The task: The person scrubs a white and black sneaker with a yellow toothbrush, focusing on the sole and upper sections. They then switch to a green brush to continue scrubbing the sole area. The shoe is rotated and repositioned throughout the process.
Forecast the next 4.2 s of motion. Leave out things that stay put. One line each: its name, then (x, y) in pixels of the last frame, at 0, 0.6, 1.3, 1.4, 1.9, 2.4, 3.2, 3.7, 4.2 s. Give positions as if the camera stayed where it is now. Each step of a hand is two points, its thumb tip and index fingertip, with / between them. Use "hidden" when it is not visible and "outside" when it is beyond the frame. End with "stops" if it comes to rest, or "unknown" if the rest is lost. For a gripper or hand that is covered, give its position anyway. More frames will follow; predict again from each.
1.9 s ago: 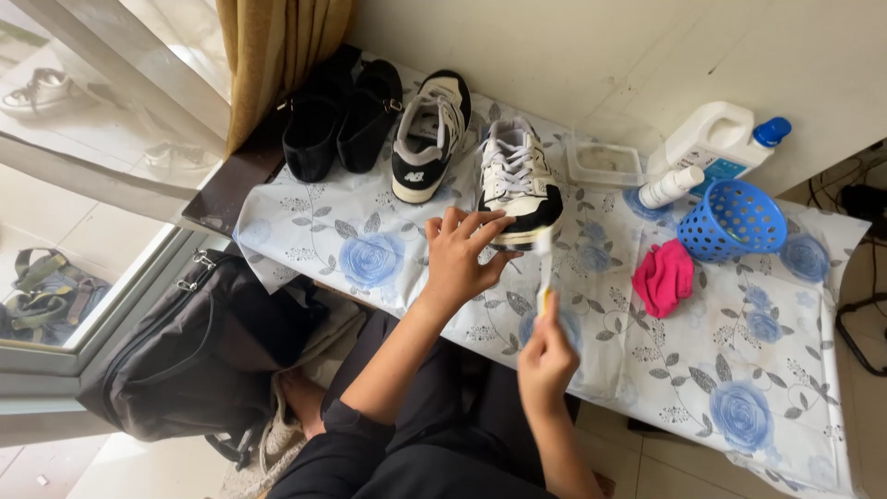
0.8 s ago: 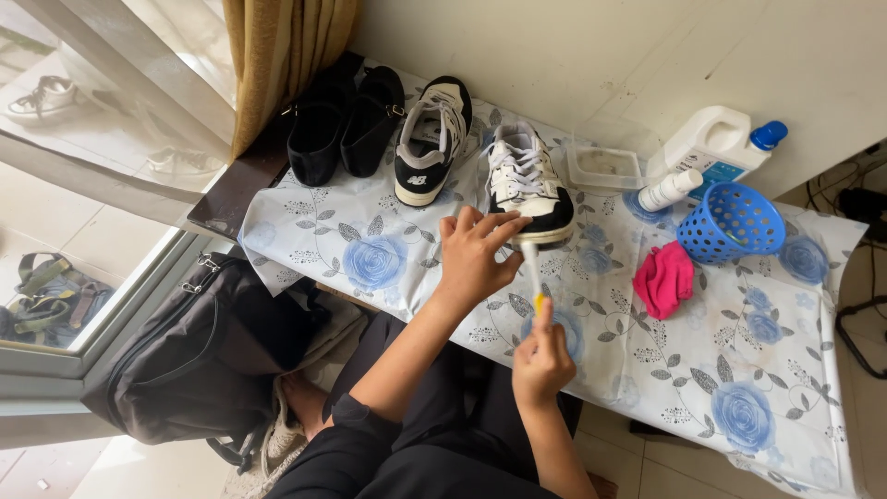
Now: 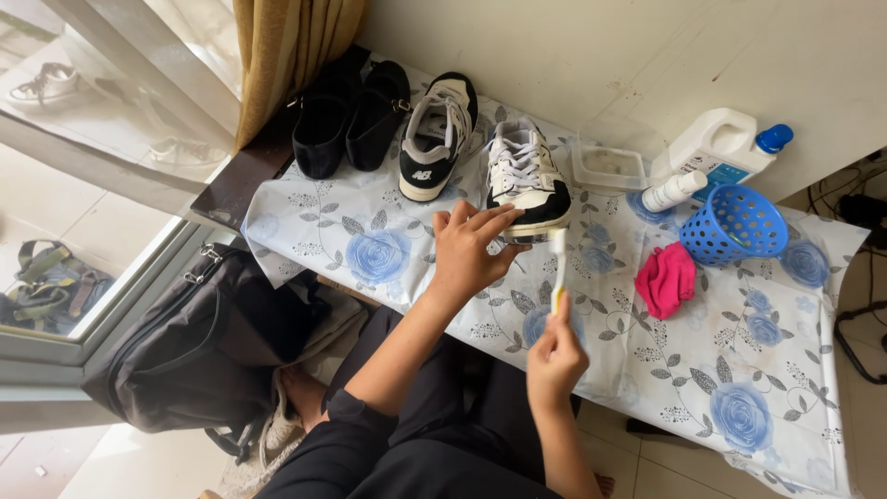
yellow and white toothbrush: (559, 283) (562, 281) (550, 281) (557, 281) (559, 280) (555, 283) (607, 269) (579, 249) (575, 252)
right hand: (554, 320)/(564, 298) (551, 317)/(558, 296) (551, 315)/(557, 295) (554, 318)/(563, 297) (555, 317)/(564, 295) (560, 327)/(562, 301) (625, 290)/(621, 273) (599, 255)/(594, 241) (588, 258)/(590, 245)

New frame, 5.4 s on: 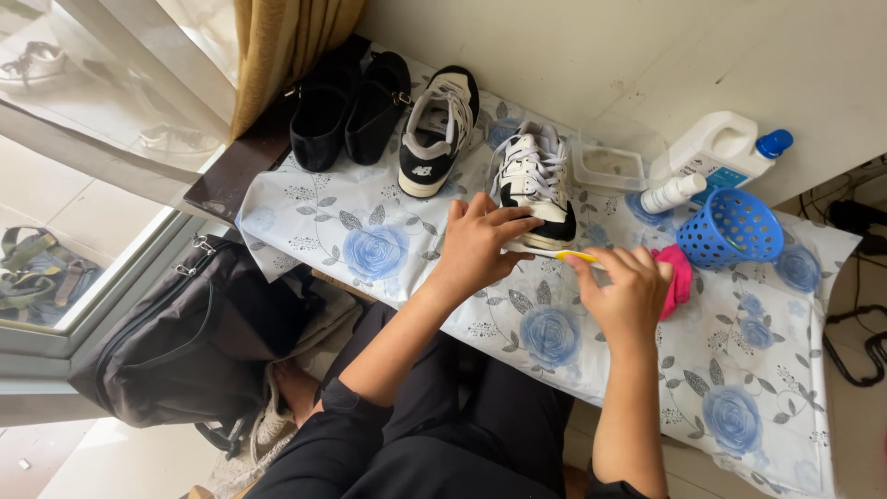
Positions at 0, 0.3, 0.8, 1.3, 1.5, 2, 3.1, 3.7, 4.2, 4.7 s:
white and black sneaker: (534, 184) (535, 185) (528, 178) (515, 186) (506, 194) (503, 185) (512, 192) (514, 189) (520, 196) (520, 201)
yellow and white toothbrush: (557, 254) (584, 264) (580, 275) (531, 260) (552, 251) (550, 251) (633, 174) (535, 282) (515, 287) (543, 257)
left hand: (532, 258)/(536, 223) (531, 259)/(536, 224) (515, 250)/(511, 216) (497, 256)/(485, 227) (486, 269)/(472, 243) (482, 254)/(468, 234) (510, 266)/(485, 231) (520, 258)/(494, 232) (502, 268)/(495, 241) (487, 269)/(483, 245)
right hand: (564, 258)/(583, 256) (599, 269)/(614, 270) (595, 278)/(583, 280) (538, 283)/(541, 267) (555, 276)/(558, 261) (555, 274)/(556, 261) (639, 198)/(645, 188) (539, 323)/(548, 295) (530, 329)/(525, 293) (553, 299)/(550, 266)

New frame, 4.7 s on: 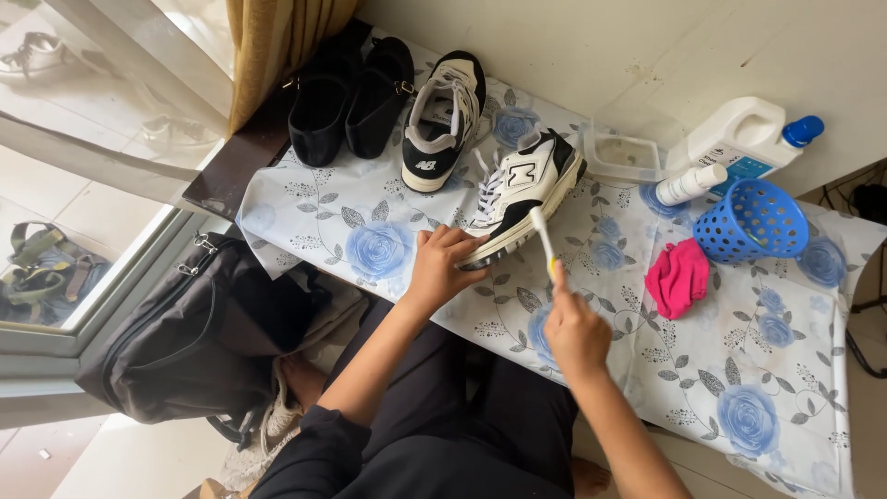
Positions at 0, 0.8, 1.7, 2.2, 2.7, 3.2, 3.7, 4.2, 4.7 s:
yellow and white toothbrush: (549, 254) (508, 285) (512, 282) (577, 250) (541, 259) (605, 228) (571, 240) (600, 211) (670, 163)
left hand: (490, 268)/(485, 242) (486, 269)/(483, 243) (482, 267)/(482, 240) (461, 270)/(462, 247) (459, 267)/(459, 243) (458, 264)/(460, 240) (458, 262)/(462, 236) (458, 257)/(463, 234) (480, 254)/(476, 200)
right hand: (560, 298)/(556, 264) (526, 324)/(519, 290) (530, 320)/(523, 288) (581, 292)/(584, 262) (556, 303)/(553, 270) (608, 269)/(614, 237) (577, 281)/(580, 246) (598, 258)/(606, 219) (669, 191)/(672, 174)

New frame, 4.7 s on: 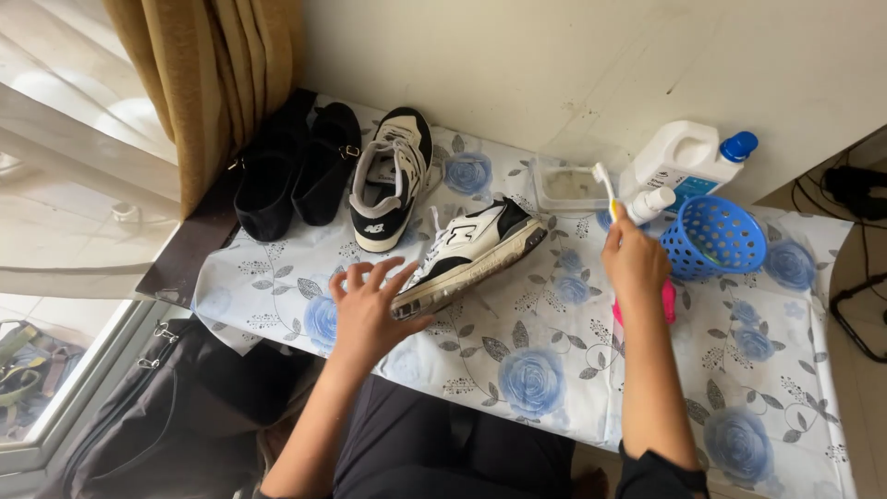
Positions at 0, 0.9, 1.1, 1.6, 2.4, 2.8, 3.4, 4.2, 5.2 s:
white and black sneaker: (467, 256) (487, 266) (479, 266) (474, 258) (470, 262) (467, 264) (469, 267) (473, 268) (477, 268)
yellow and white toothbrush: (611, 200) (611, 198) (558, 268) (511, 307) (567, 319) (554, 318) (451, 305) (489, 300) (484, 314)
left hand: (428, 321)/(416, 268) (437, 291)/(439, 246) (436, 294)/(418, 237) (425, 278)/(414, 244) (425, 283)/(411, 253) (427, 286)/(411, 256) (424, 289)/(411, 257) (419, 293)/(411, 261) (427, 292)/(419, 262)
right hand: (614, 228)/(616, 210) (621, 220)/(619, 202) (580, 299)/(575, 273) (531, 341)/(519, 323) (572, 362)/(575, 332) (554, 356)/(561, 333) (467, 341)/(459, 318) (507, 331)/(496, 305) (497, 349)/(492, 324)

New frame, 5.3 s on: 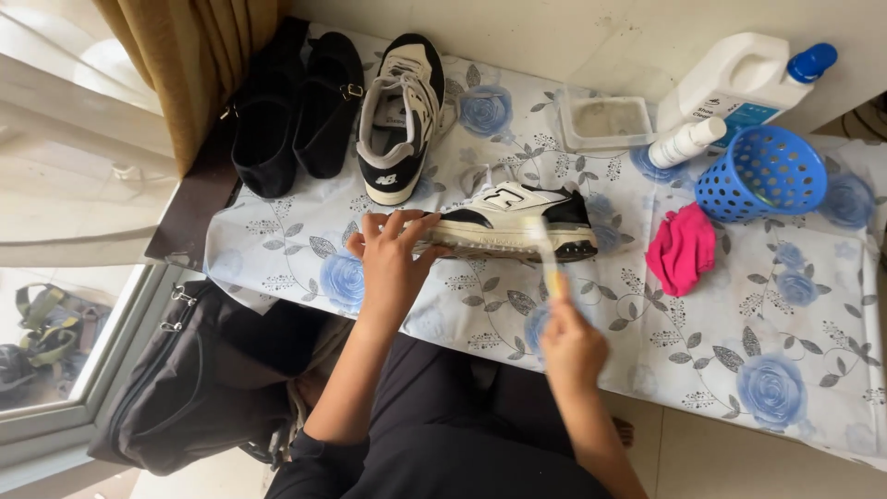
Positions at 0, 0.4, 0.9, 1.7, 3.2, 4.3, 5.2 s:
white and black sneaker: (502, 223) (509, 221) (513, 222) (508, 224) (503, 223) (565, 216) (566, 247)
yellow and white toothbrush: (549, 266) (600, 286) (604, 279) (592, 289) (606, 291) (685, 296) (662, 301)
left hand: (447, 250)/(438, 221) (450, 255)/(440, 222) (455, 257)/(445, 224) (568, 281)/(578, 215) (575, 263)/(588, 216) (611, 269)/(620, 184) (558, 310)/(579, 216)
right hand: (557, 316)/(552, 301) (597, 328)/(603, 300) (600, 319)/(608, 296) (590, 329)/(601, 303) (602, 325)/(609, 301) (671, 333)/(695, 310) (696, 328)/(684, 308)

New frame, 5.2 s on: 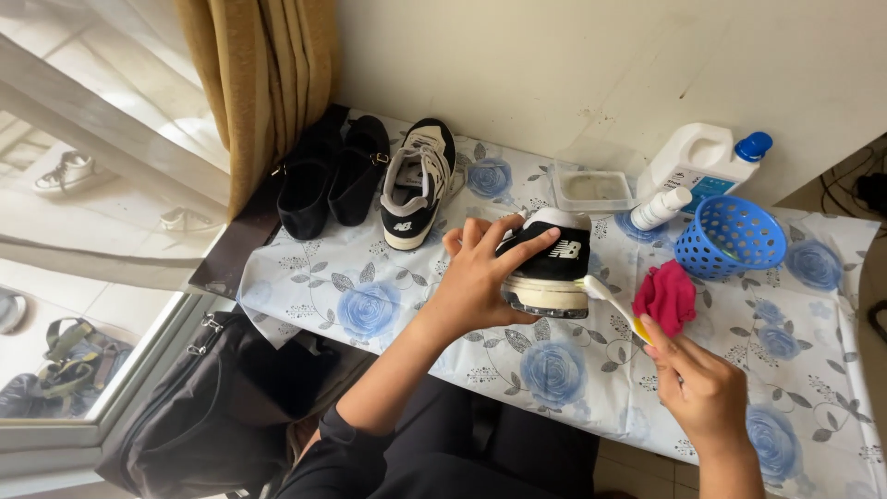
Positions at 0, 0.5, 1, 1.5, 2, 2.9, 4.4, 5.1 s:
white and black sneaker: (545, 263) (544, 235) (515, 223) (509, 230) (502, 226) (454, 241) (441, 237) (440, 240)
yellow and white toothbrush: (631, 319) (573, 269) (578, 261) (573, 274) (623, 267) (500, 268) (514, 258) (510, 258)
left hand: (542, 319)/(552, 235) (538, 282)/(552, 208) (510, 276)/(512, 193) (506, 281)/(507, 200) (502, 279)/(501, 194) (445, 293)/(430, 216) (432, 288)/(414, 210) (430, 293)/(412, 214)
right hand: (662, 345)/(646, 322) (621, 282)/(585, 261) (622, 282)/(593, 258) (619, 298)/(588, 271) (660, 338)/(647, 277) (536, 280)/(511, 263) (554, 270)/(524, 254) (553, 267)/(521, 254)

